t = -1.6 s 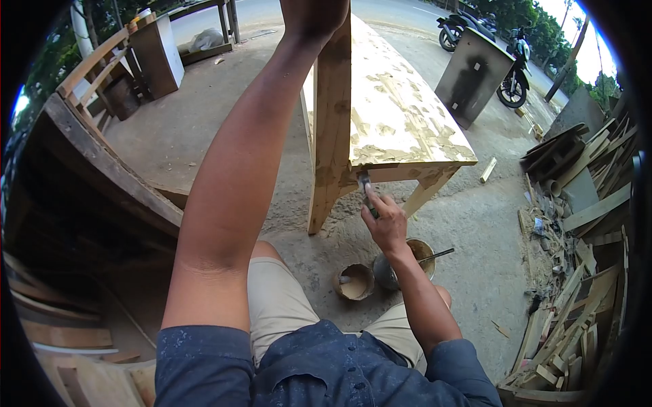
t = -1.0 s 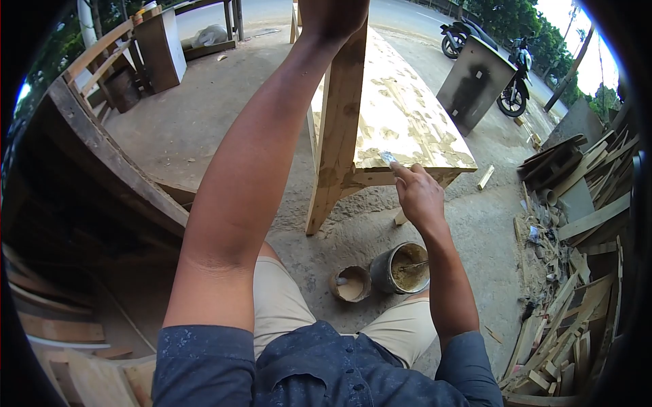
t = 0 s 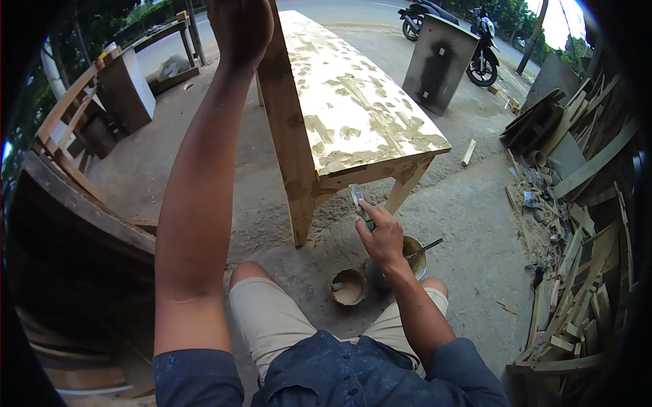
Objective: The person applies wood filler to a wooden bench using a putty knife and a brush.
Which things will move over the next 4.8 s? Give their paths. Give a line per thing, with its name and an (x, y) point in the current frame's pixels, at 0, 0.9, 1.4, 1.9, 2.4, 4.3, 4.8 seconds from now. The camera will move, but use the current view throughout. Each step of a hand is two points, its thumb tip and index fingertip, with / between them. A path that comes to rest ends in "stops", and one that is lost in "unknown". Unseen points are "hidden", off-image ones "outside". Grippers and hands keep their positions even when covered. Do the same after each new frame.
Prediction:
putty knife with green handle: (362, 206) (377, 210) (366, 220) (351, 254) (344, 271) hidden hidden
right hand: (359, 219)/(362, 202) (374, 222)/(377, 206) (366, 231)/(367, 215) (351, 261)/(351, 249) (346, 278)/(345, 267) unknown

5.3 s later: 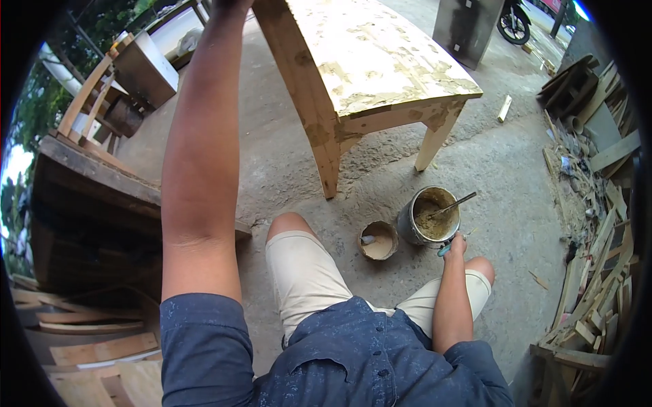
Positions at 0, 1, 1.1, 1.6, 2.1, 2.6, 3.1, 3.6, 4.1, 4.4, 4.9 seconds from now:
putty knife with green handle: (448, 247) (445, 246) (444, 245) (448, 242) (472, 232) (368, 176) (347, 168) (352, 188) (354, 190) (344, 187) (341, 182)
right hand: (456, 229)/(452, 229) (456, 231)/(457, 234) (456, 231)/(457, 233) (456, 231)/(459, 234) (469, 228)/(475, 231) (358, 180)/(359, 177) (341, 169)/(341, 168) (350, 186)/(351, 181) (351, 190)/(346, 182) (342, 191)/(340, 184) (339, 188)/(340, 176)

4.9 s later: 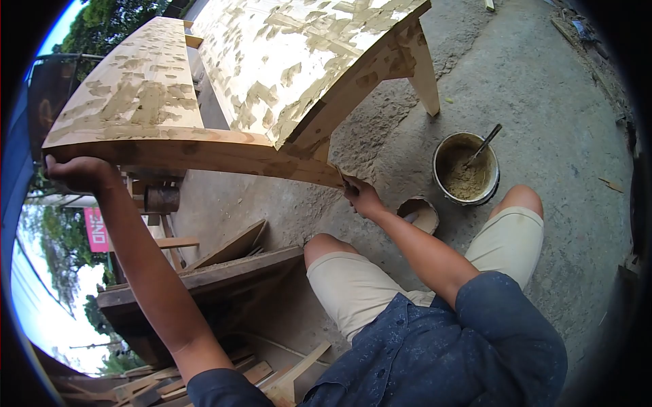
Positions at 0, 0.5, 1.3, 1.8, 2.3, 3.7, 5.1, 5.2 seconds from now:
putty knife with green handle: (346, 183) (346, 188) (349, 178) (351, 178) (357, 176) (369, 175) (369, 157) (363, 168)
left hand: (49, 164)/(55, 148) (50, 163)/(52, 148) (49, 159)/(57, 133) (49, 157)/(56, 136) (49, 156)/(55, 137) stops
right hand: (346, 190)/(344, 176) (354, 172)/(343, 186) (351, 186)/(349, 180) (351, 185)/(352, 180) (357, 181)/(360, 183) (378, 173)/(365, 167) (372, 167)/(374, 150) (363, 179)/(365, 165)

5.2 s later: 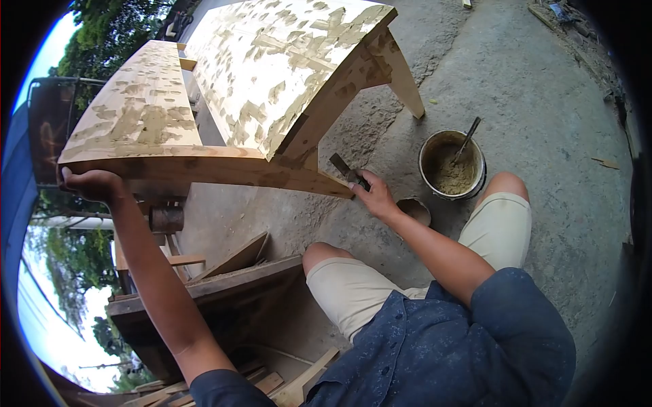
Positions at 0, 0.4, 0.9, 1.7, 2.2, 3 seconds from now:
putty knife with green handle: (350, 173) (334, 178) (330, 183) (332, 184) (340, 176) (338, 167)
right hand: (351, 183)/(353, 170) (337, 186)/(340, 183) (327, 183)/(330, 181) (331, 184)/(337, 184) (343, 179)/(349, 176) (341, 167)/(347, 163)

